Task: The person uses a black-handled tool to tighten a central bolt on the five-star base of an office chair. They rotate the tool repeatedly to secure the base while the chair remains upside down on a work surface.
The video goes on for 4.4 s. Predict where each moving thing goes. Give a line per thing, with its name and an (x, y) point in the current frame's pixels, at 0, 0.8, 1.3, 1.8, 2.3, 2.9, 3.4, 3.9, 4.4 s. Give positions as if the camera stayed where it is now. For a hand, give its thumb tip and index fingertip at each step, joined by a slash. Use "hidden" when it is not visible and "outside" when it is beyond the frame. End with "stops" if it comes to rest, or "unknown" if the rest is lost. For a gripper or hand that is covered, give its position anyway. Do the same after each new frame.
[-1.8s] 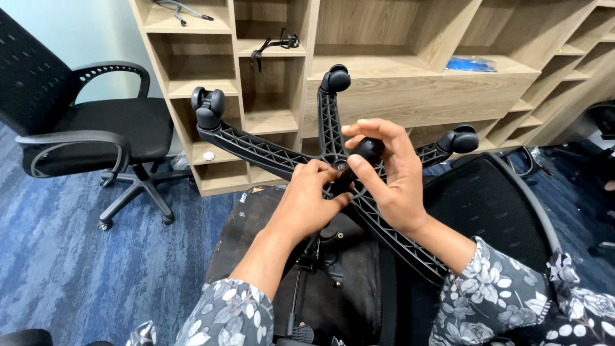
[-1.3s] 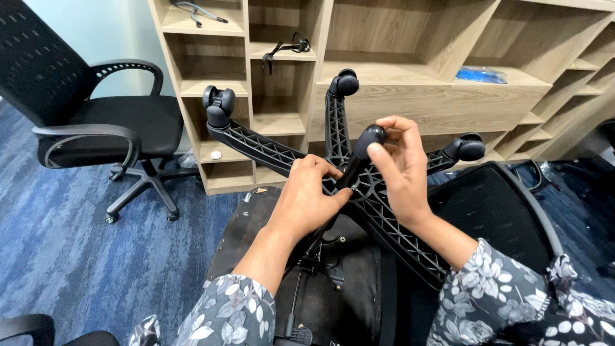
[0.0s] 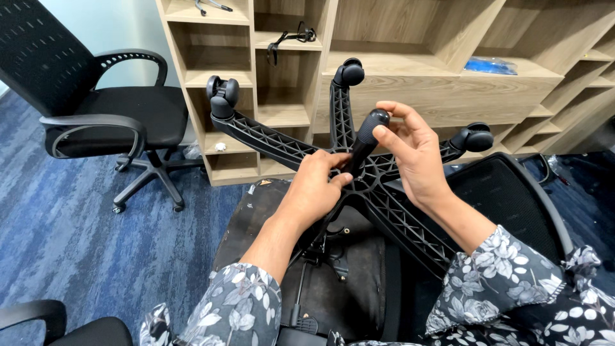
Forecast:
left hand: (346, 177)/(348, 156) (347, 175)/(347, 146) (352, 172)/(346, 143) (350, 174)/(344, 148) (347, 178)/(342, 153) (352, 180)/(346, 150) (351, 179)/(343, 152) stops
right hand: (379, 131)/(378, 106) (383, 134)/(377, 108) (383, 128)/(371, 110) (375, 133)/(375, 113) (368, 138)/(373, 121) (370, 135)/(370, 115) (380, 130)/(371, 120) (376, 137)/(371, 123) (384, 128)/(377, 120)

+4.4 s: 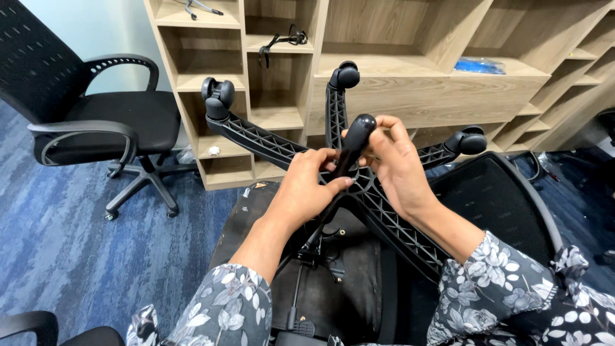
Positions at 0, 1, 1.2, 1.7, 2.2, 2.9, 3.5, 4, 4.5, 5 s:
left hand: (347, 184)/(336, 157) (349, 187)/(344, 161) (345, 177)/(350, 153) (348, 177)/(349, 152) (346, 179)/(344, 151) (350, 190)/(336, 166) (350, 176)/(342, 154) (345, 175)/(341, 156) (349, 176)/(350, 155) (347, 176)/(349, 159)
right hand: (376, 131)/(369, 123) (373, 136)/(375, 120) (382, 131)/(363, 118) (386, 129)/(362, 122) (378, 134)/(360, 120) (362, 150)/(366, 128) (361, 150)/(359, 130) (368, 145)/(359, 126) (369, 143)/(357, 120) (368, 145)/(359, 113)

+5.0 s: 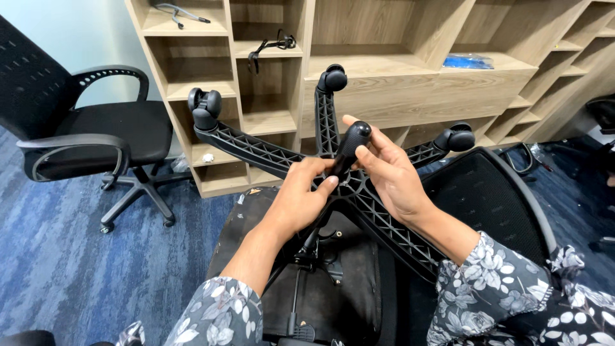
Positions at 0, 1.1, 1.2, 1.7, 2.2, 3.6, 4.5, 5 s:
black-handled screwdriver: (346, 157) (345, 153) (346, 154) (343, 154) (342, 158) (410, 158) (339, 165) (334, 161)
black five-star chair base with casters: (341, 176) (341, 176) (341, 176) (341, 176) (341, 176) (306, 179) (317, 168) (297, 167)
left hand: (338, 180)/(339, 163) (335, 179)/(337, 156) (335, 181)/(334, 157) (337, 179)/(332, 151) (338, 184)/(333, 154) (333, 161)/(338, 136) (304, 204)/(320, 187) (332, 181)/(335, 163)
right hand: (356, 149)/(346, 118) (366, 143)/(362, 105) (369, 141)/(359, 110) (363, 147)/(357, 115) (361, 145)/(354, 114) (435, 144)/(457, 120) (348, 158)/(356, 113) (349, 146)/(350, 117)

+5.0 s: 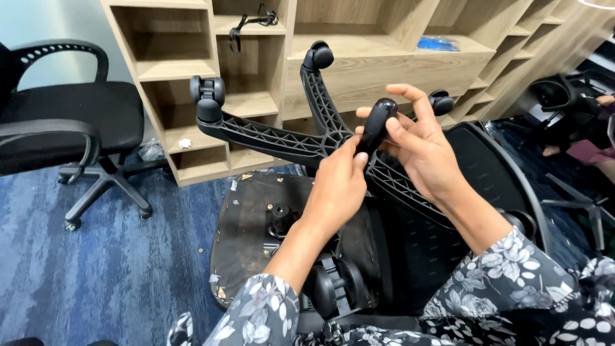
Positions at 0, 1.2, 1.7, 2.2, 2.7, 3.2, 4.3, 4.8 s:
black-handled screwdriver: (370, 139) (366, 141) (367, 148) (372, 143) (382, 145) (378, 141) (356, 141) (354, 147)
black five-star chair base with casters: (338, 146) (350, 141) stops
left hand: (366, 159)/(364, 141) (371, 163)/(366, 139) (382, 166)/(365, 148) (375, 166)/(357, 145) (372, 165)/(365, 150) (374, 171)/(372, 153) (365, 172)/(340, 163) (361, 172)/(342, 151)
right hand: (392, 122)/(390, 94) (394, 113)/(375, 100) (393, 123)/(376, 107) (388, 111)/(375, 102) (393, 108)/(395, 108) (400, 114)/(394, 97) (366, 110)/(352, 98) (368, 123)/(361, 100)

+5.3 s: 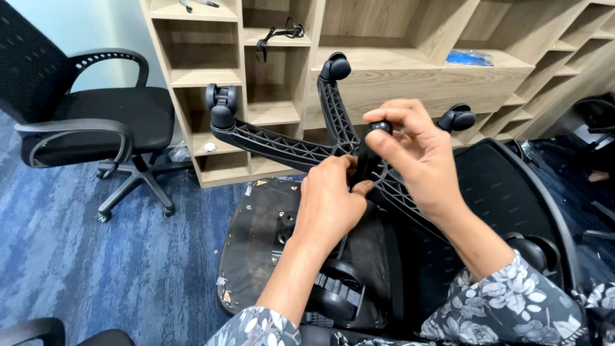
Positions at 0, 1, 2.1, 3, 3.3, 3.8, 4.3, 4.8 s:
black-handled screwdriver: (366, 161) (370, 161) (375, 163) (362, 160) (370, 160) (360, 161) (376, 164) (379, 163)
left hand: (367, 185)/(356, 167) (369, 186)/(367, 160) (372, 190)/(353, 183) (377, 187)/(359, 161) (367, 185)/(365, 174) (369, 184)/(355, 164) (374, 190)/(356, 178) (379, 193)/(371, 164)
right hand: (378, 138)/(371, 125) (386, 129)/(370, 116) (389, 124)/(392, 117) (386, 137)/(371, 115) (401, 128)/(377, 111) (376, 135)/(368, 121) (387, 130)/(376, 128) (402, 133)/(369, 124)

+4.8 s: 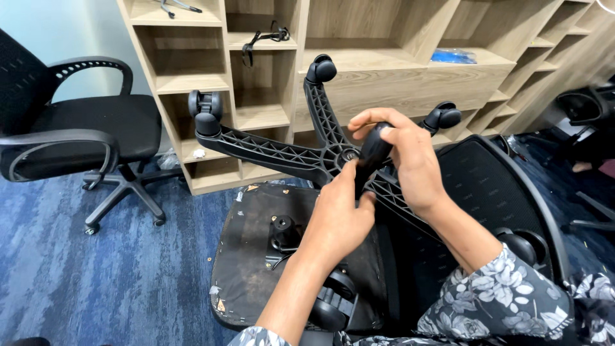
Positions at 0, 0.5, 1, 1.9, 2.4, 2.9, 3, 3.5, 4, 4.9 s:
black-handled screwdriver: (368, 163) (371, 163) (365, 163) (365, 160) (358, 154) (361, 160) (361, 161) (362, 155) (368, 164) (384, 175)
left hand: (370, 192)/(361, 164) (355, 189)/(360, 167) (368, 192)/(347, 174) (374, 182)/(365, 154) (349, 181)/(355, 161) (366, 189)/(345, 175) (366, 189)/(345, 173) (357, 184)/(351, 170) (373, 191)/(349, 179) (377, 203)/(364, 187)
right hand: (388, 133)/(356, 125) (406, 136)/(370, 117) (380, 139)/(383, 115) (373, 147)/(377, 114) (375, 141)/(374, 113) (354, 146)/(358, 117) (359, 143)/(358, 117) (374, 140)/(378, 108) (383, 127)/(376, 120) (407, 116)/(402, 143)

